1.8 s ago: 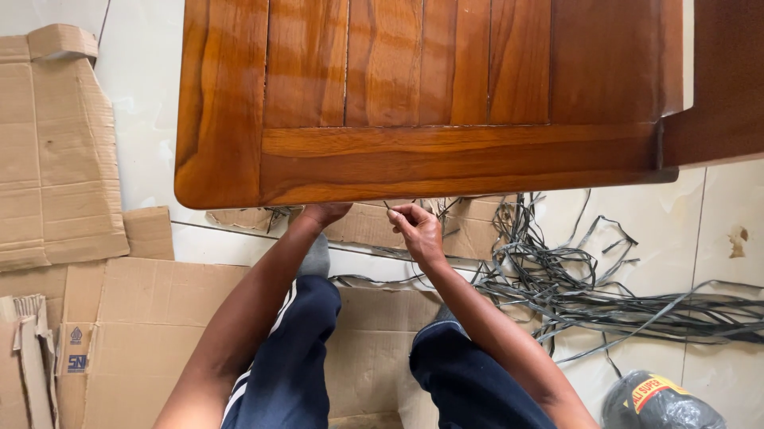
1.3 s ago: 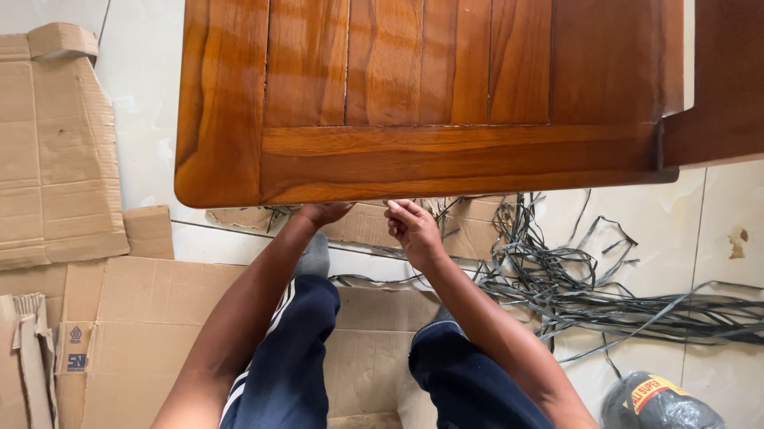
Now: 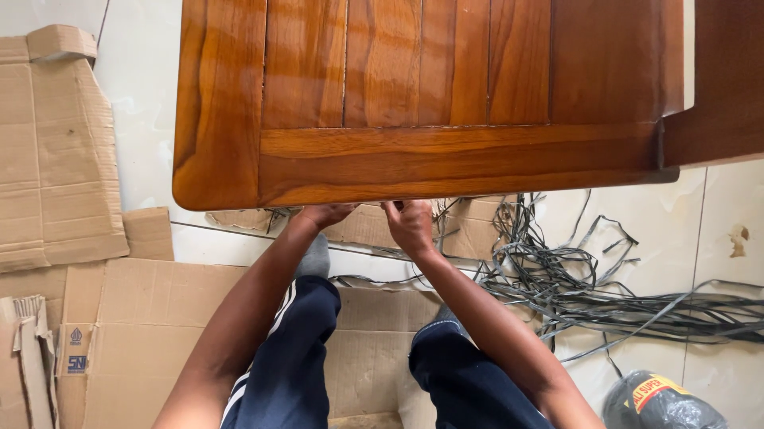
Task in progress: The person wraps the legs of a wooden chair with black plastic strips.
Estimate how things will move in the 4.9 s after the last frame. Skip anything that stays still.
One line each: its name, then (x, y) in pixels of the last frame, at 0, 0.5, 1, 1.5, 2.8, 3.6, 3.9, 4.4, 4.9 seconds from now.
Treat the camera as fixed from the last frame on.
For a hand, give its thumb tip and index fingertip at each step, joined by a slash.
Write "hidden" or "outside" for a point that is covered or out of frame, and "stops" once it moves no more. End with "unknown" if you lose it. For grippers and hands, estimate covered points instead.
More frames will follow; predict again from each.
right hand: (384, 196)/(385, 196) (384, 197)/(390, 193) (383, 196)/(388, 197) (376, 199)/(385, 197) (387, 201)/(383, 199) (389, 209)/(384, 208) (388, 215)/(384, 214) (397, 237)/(393, 236) (433, 247)/(433, 238)

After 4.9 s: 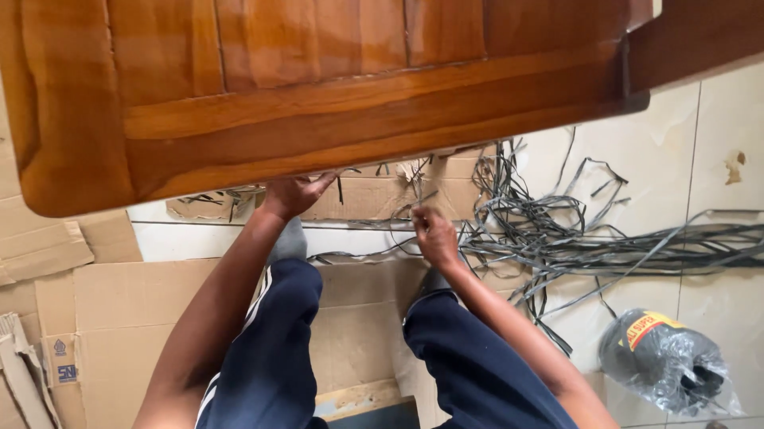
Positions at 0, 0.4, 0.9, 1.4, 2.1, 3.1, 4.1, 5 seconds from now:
black plastic strip: hidden (380, 218) (369, 220) (346, 212) (334, 206) (315, 195) (320, 189) (321, 177)
left hand: (339, 173)/(329, 155) (367, 206)/(364, 202) (365, 223)/(363, 221) (342, 201)/(339, 203) (312, 170)/(309, 170) (302, 173)/(298, 167) (299, 181)/(298, 175) (312, 187)/(306, 179)
right hand: (414, 219)/(413, 211) (396, 230)/(393, 220) (372, 242)/(367, 233) (361, 233)/(359, 231) (332, 187)/(326, 182) (319, 213)/(315, 219) (311, 138)/(313, 139) (318, 167)/(310, 164)

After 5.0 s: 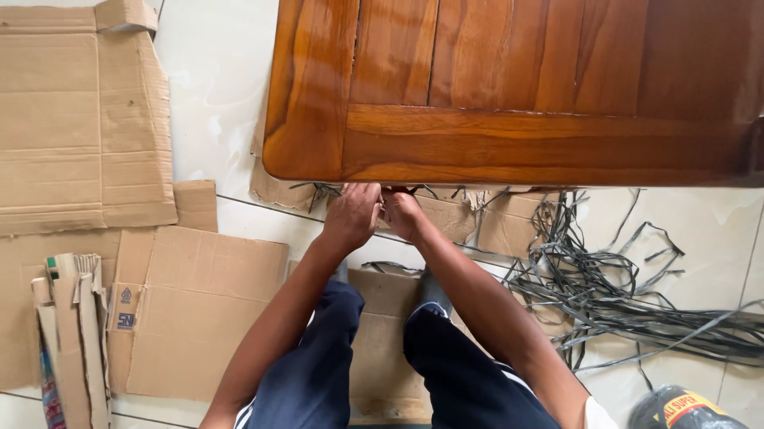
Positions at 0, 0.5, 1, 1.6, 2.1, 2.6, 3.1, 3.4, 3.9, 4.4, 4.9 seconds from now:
left hand: (379, 208)/(376, 199) (382, 209)/(377, 202) (371, 209)/(366, 207) (370, 210)/(368, 210) (372, 219)/(371, 215) (370, 224)/(369, 223) (378, 205)/(375, 199) (371, 200)/(376, 180) (371, 195)/(370, 188) (372, 193)/(368, 188) (371, 203)/(372, 190)
right hand: (378, 188)/(371, 183) (380, 187)/(373, 185) (377, 214)/(373, 223) (386, 196)/(382, 203) (381, 197)/(378, 203) (383, 192)/(379, 197) (379, 205)/(374, 196) (382, 198)/(380, 195) (387, 192)/(392, 191) (377, 197)/(378, 189) (384, 196)/(377, 198)

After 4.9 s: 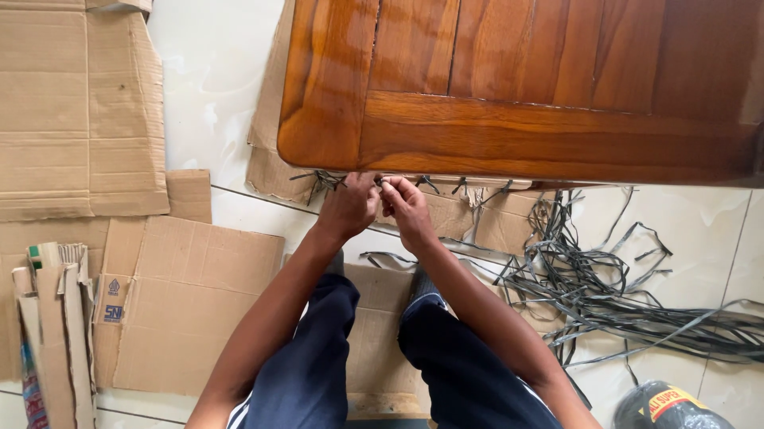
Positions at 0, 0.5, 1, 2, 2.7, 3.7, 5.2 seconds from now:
left hand: (374, 190)/(375, 178) (377, 182)/(375, 174) (370, 178)/(371, 174) (380, 175)/(370, 166) (376, 177)/(365, 164) (375, 176)/(365, 164) (376, 184)/(372, 176)
right hand: (387, 185)/(380, 186) (389, 185)/(384, 184) (386, 199)/(385, 200) (386, 190)/(384, 183) (387, 174)/(391, 165) (385, 173)/(389, 168) (383, 176)/(382, 176)

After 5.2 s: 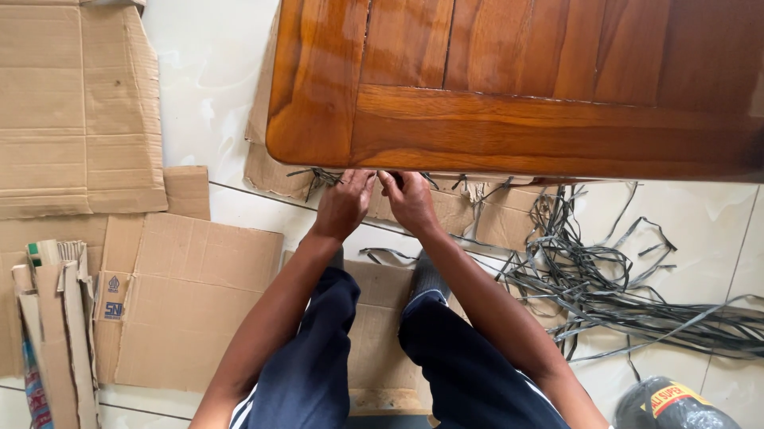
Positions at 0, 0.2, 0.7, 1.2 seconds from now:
right hand: (381, 172)/(380, 173) (381, 173)/(381, 172) (384, 190)/(388, 187) (381, 206)/(385, 204)

